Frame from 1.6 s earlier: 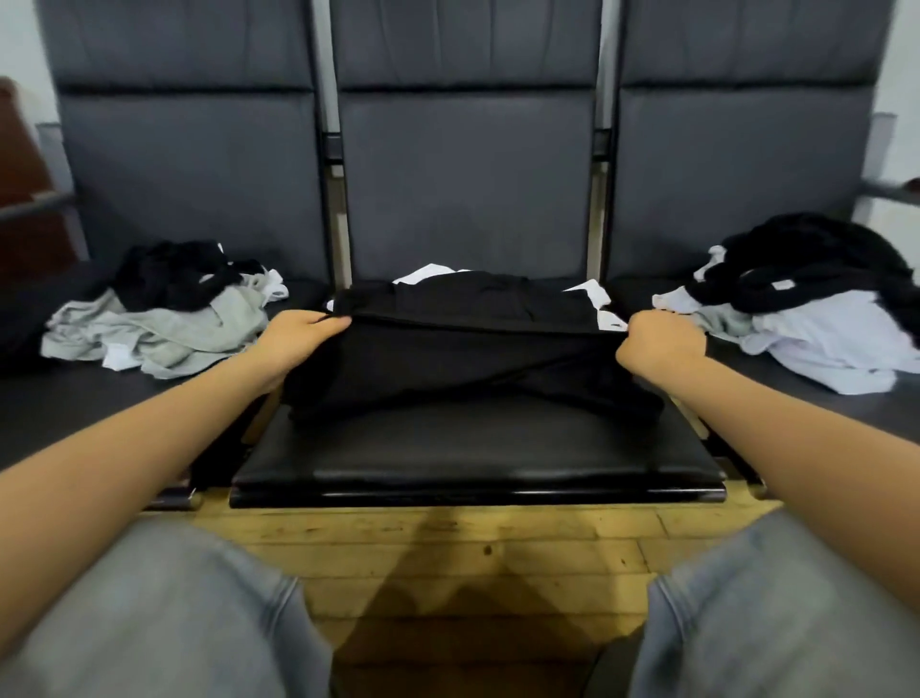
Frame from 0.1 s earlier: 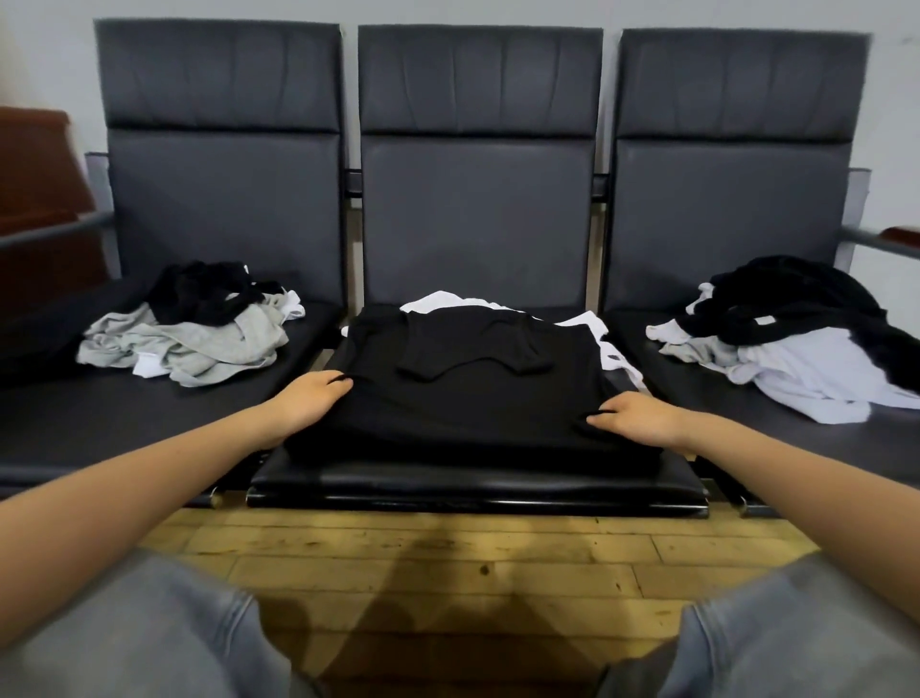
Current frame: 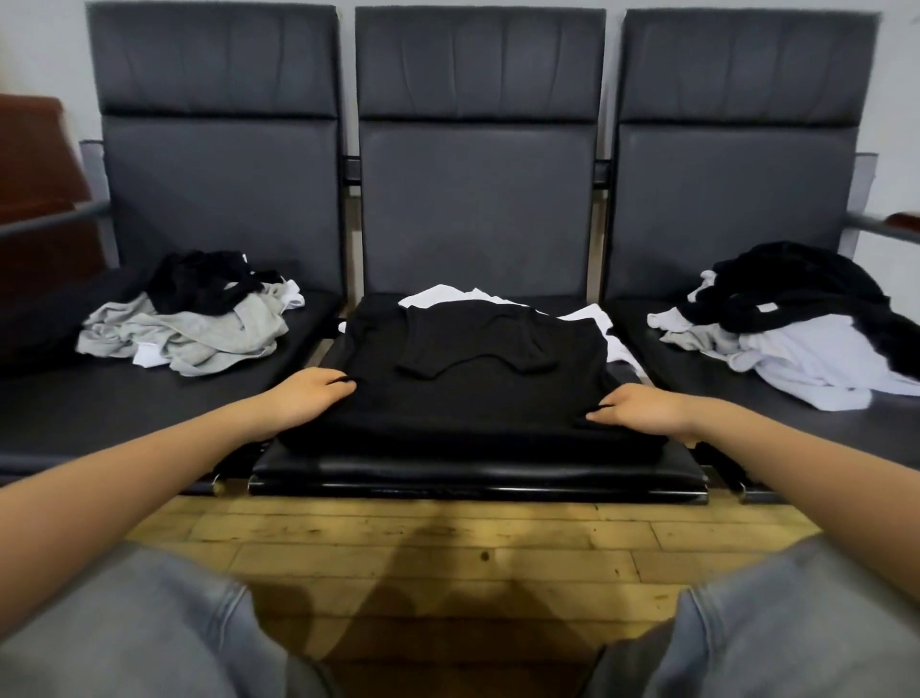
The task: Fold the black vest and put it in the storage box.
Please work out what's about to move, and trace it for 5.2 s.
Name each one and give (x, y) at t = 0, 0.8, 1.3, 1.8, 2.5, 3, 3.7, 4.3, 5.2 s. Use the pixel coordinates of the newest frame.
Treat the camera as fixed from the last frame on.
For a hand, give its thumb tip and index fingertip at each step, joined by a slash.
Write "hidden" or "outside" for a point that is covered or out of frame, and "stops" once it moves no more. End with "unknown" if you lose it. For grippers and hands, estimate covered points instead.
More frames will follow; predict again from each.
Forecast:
black vest: (474, 381) (475, 364) (481, 363) (478, 361) (472, 347) (475, 343) (478, 351) (482, 381) (442, 382)
left hand: (354, 382)/(360, 396) (299, 323)/(306, 331) (327, 303)/(332, 312) (344, 303)/(346, 303) (362, 343)/(318, 343) (341, 343)/(326, 354) (355, 345)/(351, 336) (403, 369)/(398, 348) (436, 358)/(410, 355)
right hand: (585, 412)/(605, 433) (645, 325)/(646, 330) (635, 300)/(638, 307) (589, 309)/(594, 325) (577, 342)/(610, 362) (619, 351)/(616, 355) (583, 353)/(588, 346) (586, 356)/(587, 361) (500, 337)/(517, 354)

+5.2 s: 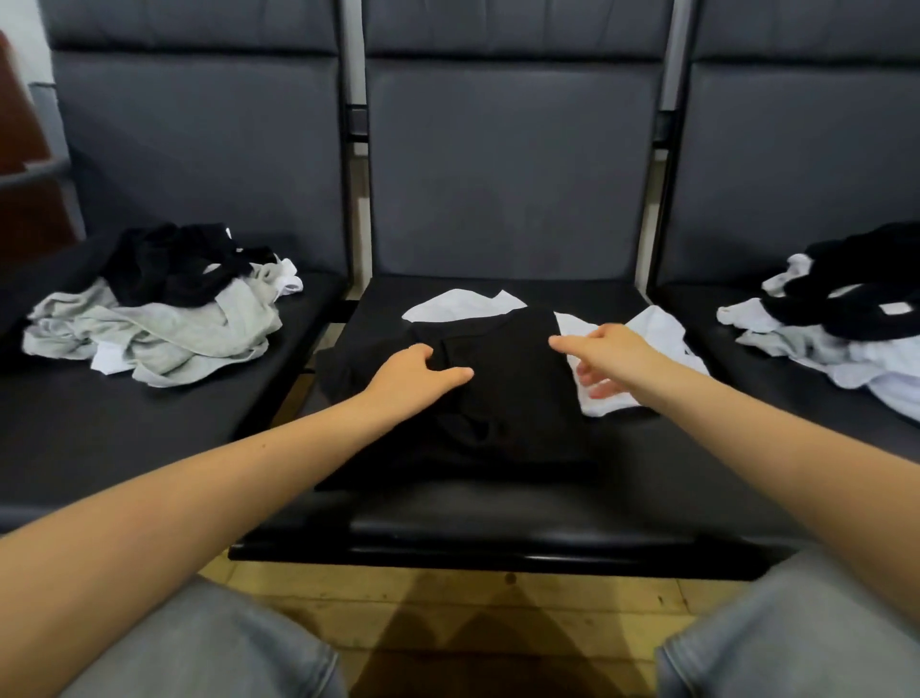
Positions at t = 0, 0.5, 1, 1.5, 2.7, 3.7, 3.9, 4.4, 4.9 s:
black vest: (474, 396) (476, 388) (480, 384) (458, 389) (395, 405) (424, 335) (432, 337) (504, 321) (498, 324)
left hand: (468, 366)/(433, 358) (502, 412)/(455, 418) (499, 397)/(494, 402) (448, 440)/(427, 415) (366, 354)/(375, 358) (364, 296)/(411, 332) (360, 256)/(410, 277) (445, 265)/(493, 304) (438, 260)/(467, 282)
right hand: (550, 342)/(571, 363) (538, 369)/(576, 383) (542, 373)/(585, 384) (545, 361)/(570, 369) (423, 342)/(419, 362) (432, 279)/(403, 289) (453, 278)/(427, 287) (525, 272)/(491, 270) (521, 280)/(491, 280)

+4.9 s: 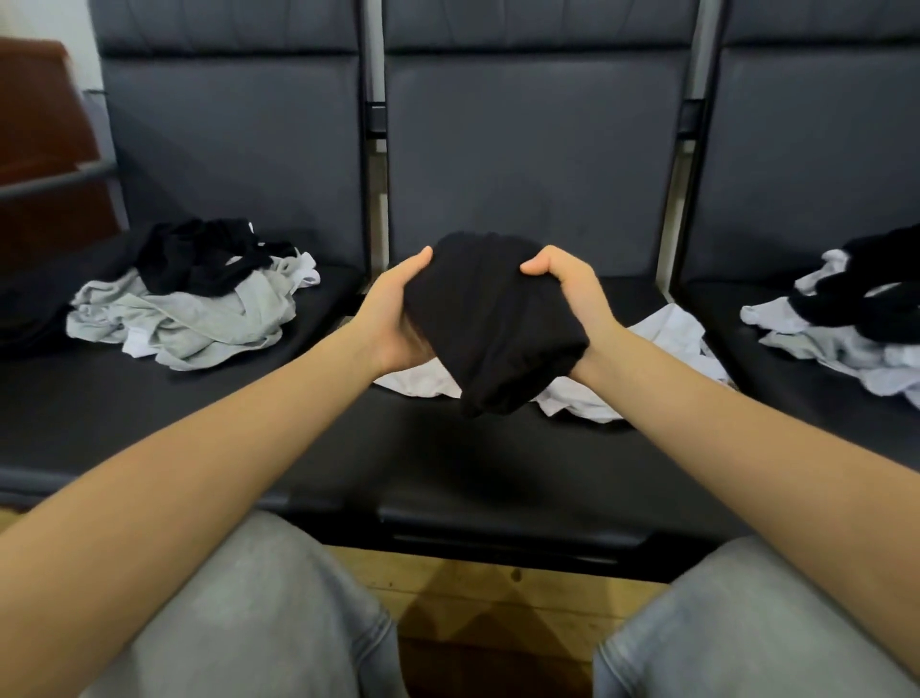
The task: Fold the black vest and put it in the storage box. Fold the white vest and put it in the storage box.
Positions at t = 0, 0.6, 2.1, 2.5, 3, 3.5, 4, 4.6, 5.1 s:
black vest: (493, 317) (370, 266) outside outside hidden hidden hidden hidden hidden
white vest: (575, 391) (575, 391) (575, 391) (575, 391) (575, 391) (575, 391) (542, 341) (516, 343) (494, 369)
left hand: (436, 252)/(468, 275) (322, 208)/(351, 207) outside outside outside (468, 318)/(484, 339) (575, 372)/(562, 375) (469, 307)/(435, 326) (542, 334)/(526, 352)
right hand: (515, 272)/(486, 272) (428, 295)/(419, 290) outside outside (61, 351)/(33, 376) (600, 308)/(588, 331) (655, 346)/(654, 363) (628, 272)/(631, 288) (620, 420)/(640, 411)

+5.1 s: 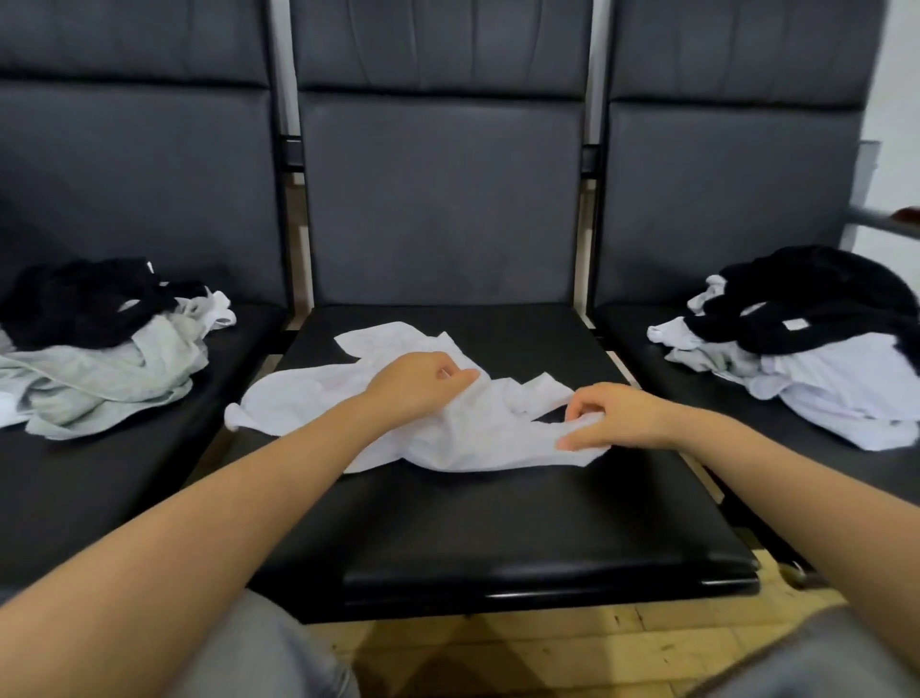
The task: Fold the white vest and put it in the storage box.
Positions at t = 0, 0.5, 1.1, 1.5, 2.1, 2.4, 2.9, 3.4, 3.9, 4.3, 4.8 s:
white vest: (431, 410) (433, 383) (411, 402) (432, 394) (417, 399) (411, 402) (422, 416) (415, 411) (425, 409) (428, 402) (432, 395)
left hand: (475, 366)/(461, 384) (466, 324)/(450, 328) (418, 401)/(379, 443) (385, 374)/(412, 363) (341, 330)/(358, 348) (328, 347)/(328, 371) (330, 382)/(338, 439) (347, 408)/(353, 432) (353, 423)/(337, 416) (325, 363)/(322, 423) (324, 352)/(320, 367)
right hand: (554, 445)/(571, 434) (565, 346)/(578, 350) (535, 427)/(557, 432) (584, 346)/(578, 347) (552, 383)/(586, 402) (538, 393)/(537, 421) (493, 486)/(520, 497) (486, 444)/(477, 461) (514, 390)/(487, 372) (543, 395)/(541, 412) (533, 352)/(529, 364)

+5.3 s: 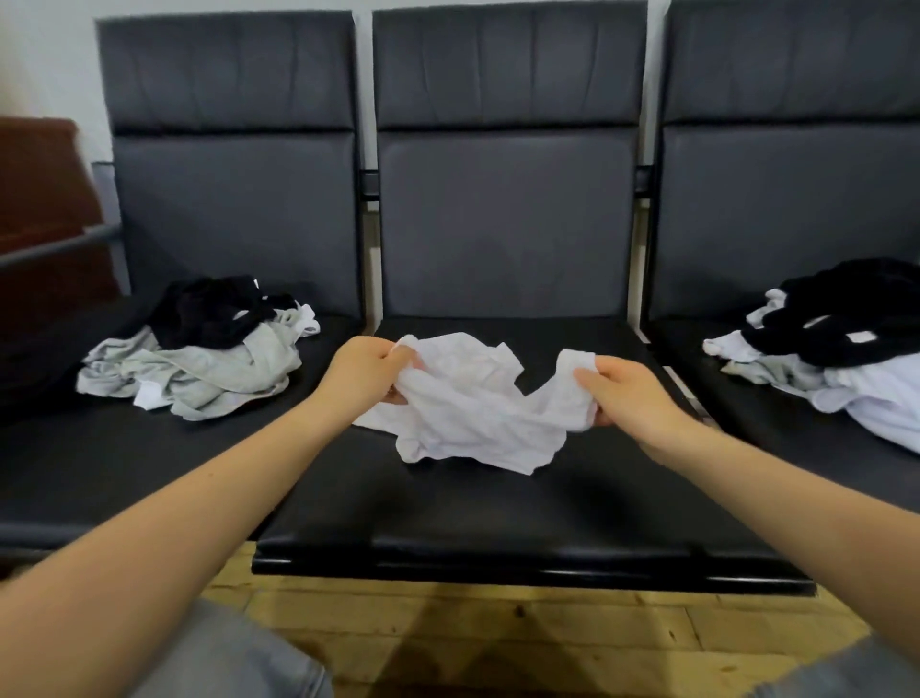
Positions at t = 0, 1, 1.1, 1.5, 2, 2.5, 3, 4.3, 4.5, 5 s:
white vest: (474, 403) (474, 359) (469, 331) (508, 112) (552, 55) (517, 377) (512, 428) (512, 476) (504, 481) (508, 482)
left hand: (406, 349)/(411, 383) (405, 264)/(412, 261) (401, 215)/(407, 209) outside outside (420, 163)/(420, 168) (429, 250)/(428, 255) (336, 356)/(330, 360) (346, 354)/(341, 356) (385, 386)/(346, 355)
right hand: (580, 378)/(562, 384) (597, 245)/(586, 260) (613, 182)/(611, 221) outside outside (610, 174)/(608, 179) (553, 264)/(555, 264) (669, 365)/(675, 377) (670, 354)/(679, 363) (636, 370)/(658, 382)

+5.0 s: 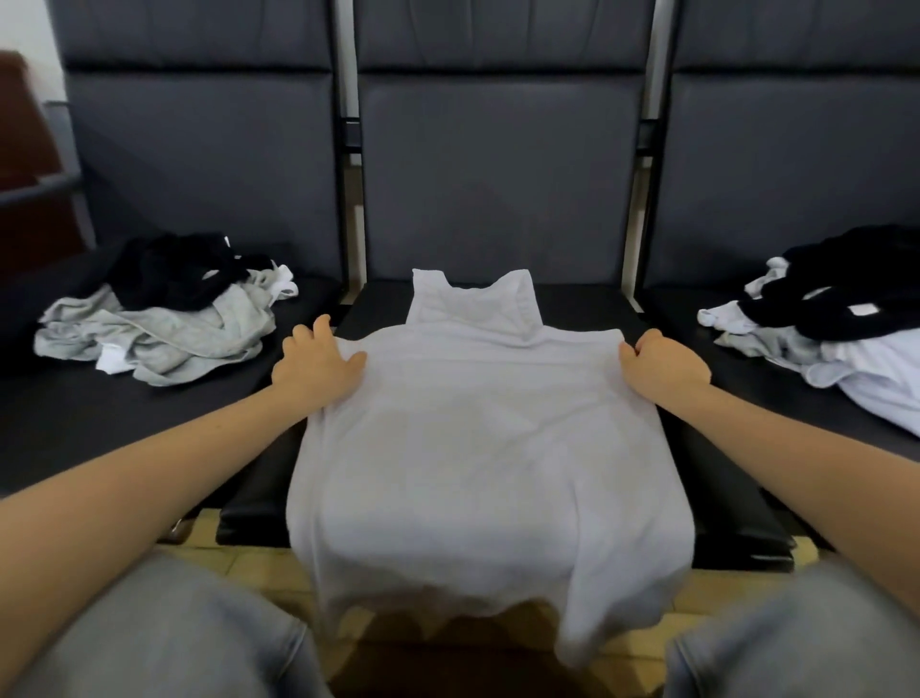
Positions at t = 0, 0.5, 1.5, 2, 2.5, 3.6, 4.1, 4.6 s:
white vest: (489, 453) (487, 462) (485, 463) (491, 455) (488, 454) (484, 435) (493, 427) (500, 476)
left hand: (362, 353)/(321, 320) (332, 448)/(284, 464) (313, 425)/(280, 439) (360, 359)/(349, 369) (336, 345)/(334, 360) (439, 283)/(416, 283) (441, 214)/(440, 213) (442, 428)/(425, 433)
right hand: (626, 341)/(648, 354) (615, 458)/(666, 470) (642, 430)/(666, 439) (612, 367)/(620, 366) (652, 351)/(652, 359) (502, 285)/(523, 284) (538, 231)/(536, 235) (544, 401)/(552, 417)

